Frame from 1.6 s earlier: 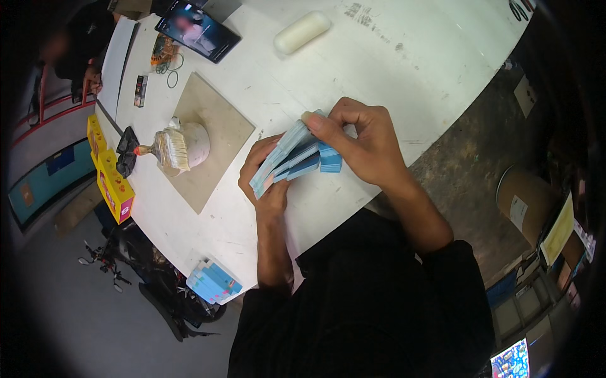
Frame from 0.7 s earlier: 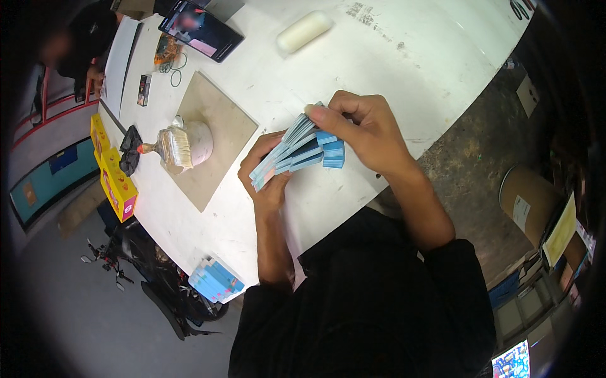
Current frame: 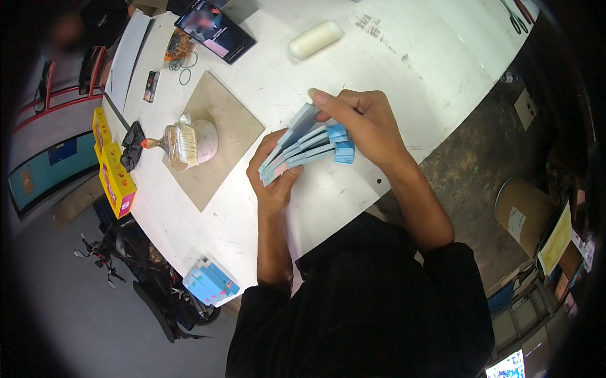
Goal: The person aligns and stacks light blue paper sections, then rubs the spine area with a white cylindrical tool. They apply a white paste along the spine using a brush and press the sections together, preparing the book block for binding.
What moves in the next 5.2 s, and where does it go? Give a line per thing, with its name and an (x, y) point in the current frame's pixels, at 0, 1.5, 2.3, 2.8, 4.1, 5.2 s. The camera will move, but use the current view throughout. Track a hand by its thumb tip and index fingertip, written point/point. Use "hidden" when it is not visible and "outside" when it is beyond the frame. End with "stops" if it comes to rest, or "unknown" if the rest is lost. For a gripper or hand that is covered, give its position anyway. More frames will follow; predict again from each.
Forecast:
stack of light blue die-cut paper sheets: (305, 146) (304, 148) (312, 174) (308, 189) (301, 189) (301, 174)
left hand: (301, 165)/(284, 131) (302, 164)/(292, 139) (307, 203)/(262, 159) (312, 202)/(281, 183) (293, 196)/(270, 188) (309, 194)/(266, 164)
right hand: (317, 106)/(319, 122) (358, 166)/(333, 86) (336, 192)/(335, 123) (328, 194)/(327, 129) (330, 184)/(317, 136) (329, 151)/(305, 145)

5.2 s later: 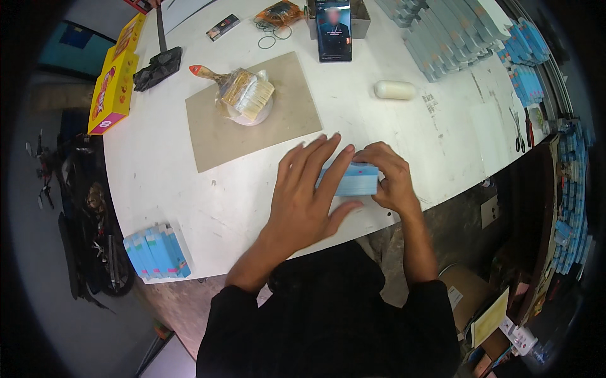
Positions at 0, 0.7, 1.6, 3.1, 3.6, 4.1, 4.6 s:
stack of light blue die-cut paper sheets: (348, 180) (348, 160) (334, 146) (350, 145) (344, 141) (347, 146) (352, 154)
left hand: (354, 198)/(350, 155) (329, 170)/(329, 154) (319, 162)/(311, 151) (343, 174)/(329, 132) (344, 174)/(328, 134) (346, 177)/(330, 133) (344, 169)/(332, 130)
right hand: (365, 174)/(357, 160) (352, 198)/(359, 172) (310, 177)/(323, 165) (323, 173)/(341, 148) (325, 171)/(334, 140) (319, 166)/(334, 128) (326, 164)/(342, 148)

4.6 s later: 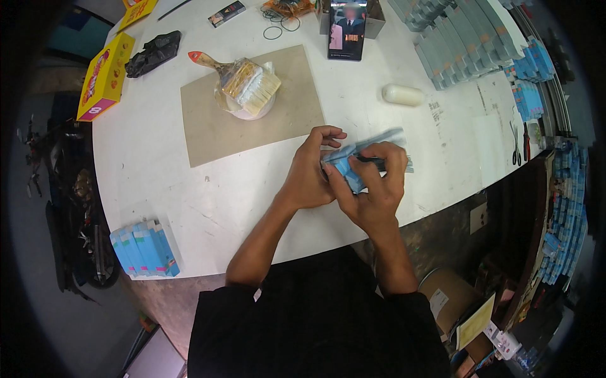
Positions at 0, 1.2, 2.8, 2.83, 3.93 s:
stack of light blue die-cut paper sheets: (360, 159) (359, 153) (341, 189) (342, 188) (347, 179)
left hand: (349, 173)/(339, 132) (348, 177)/(342, 143) (322, 199)/(301, 166) (322, 199)/(301, 166) (315, 193)/(310, 174)
right hand: (333, 168)/(353, 153) (335, 172)/(345, 140) (364, 192)/(376, 158) (362, 192)/(376, 158) (368, 187)/(368, 171)

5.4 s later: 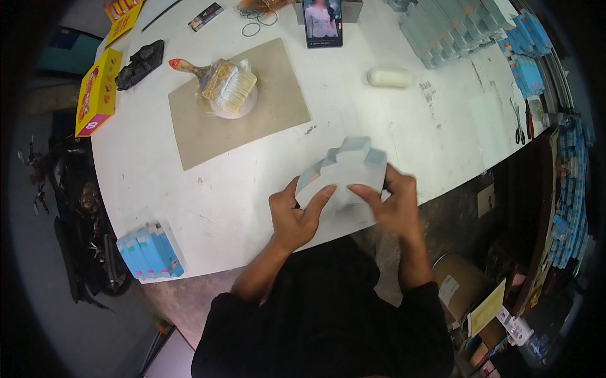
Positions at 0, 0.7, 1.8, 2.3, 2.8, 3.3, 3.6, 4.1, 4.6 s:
stack of light blue die-cut paper sheets: (341, 181) (349, 167) (436, 162) (435, 156) (433, 160) (433, 158) (431, 157) (430, 159) (369, 166)
left hand: (328, 187)/(322, 175) (331, 177)/(328, 165) (441, 193)/(452, 145) (436, 195)/(445, 147) (433, 193)/(442, 147) (428, 195)/(435, 147) (425, 196)/(432, 147) (421, 199)/(432, 147) (363, 193)/(329, 123)
right hand: (356, 188)/(363, 169) (374, 178)/(385, 164) (451, 165)/(447, 156) (446, 163)/(452, 162) (447, 162)/(451, 161) (450, 159)/(453, 162) (450, 158)/(455, 161) (444, 158)/(456, 141) (383, 185)/(391, 154)

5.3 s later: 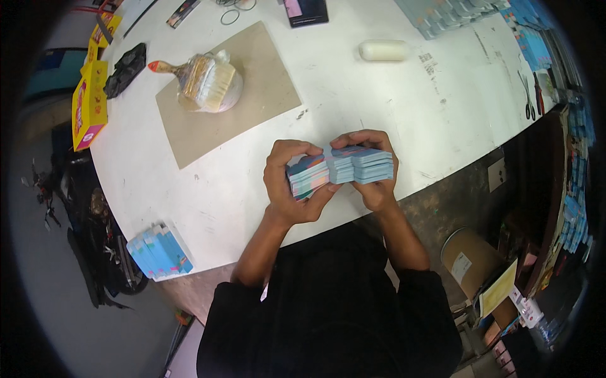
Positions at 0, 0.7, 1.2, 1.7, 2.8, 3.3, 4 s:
stack of light blue die-cut paper sheets: (339, 168) (333, 171) (333, 162) (337, 161) (337, 160) (336, 160) (331, 179)
left hand: (337, 176)/(313, 147) (341, 173)/(321, 158) (340, 180)/(322, 140) (322, 179)/(310, 142) (320, 176)/(325, 150) (321, 173)/(327, 145) (315, 170)/(317, 158)
right hand: (343, 173)/(349, 138) (340, 183)/(347, 160) (356, 179)/(362, 127) (342, 185)/(372, 128) (354, 162)/(355, 139) (349, 162)/(350, 140) (343, 171)/(349, 144)

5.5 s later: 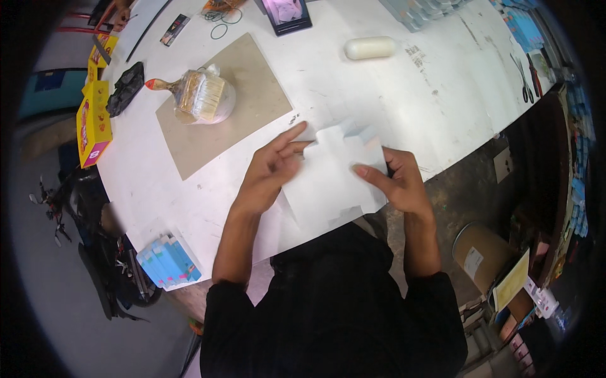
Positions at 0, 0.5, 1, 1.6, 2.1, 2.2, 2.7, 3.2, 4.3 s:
stack of light blue die-cut paper sheets: (335, 175) (349, 165) (373, 156) (420, 140) (410, 138) (417, 138) (413, 137) (404, 137) (411, 134)
left hand: (311, 157)/(316, 139) (328, 160)/(325, 147) (351, 155)/(345, 137) (430, 172)/(430, 112) (425, 173)/(424, 113) (423, 173)/(423, 112) (421, 171)/(415, 114) unknown
right hand: (356, 169)/(352, 159) (367, 155)/(372, 148) (395, 157)/(394, 134) (429, 136)/(429, 125) (424, 137)/(436, 126) (428, 135)/(435, 126) (431, 130)/(435, 122) (429, 130)/(437, 125) (445, 119)/(445, 119)

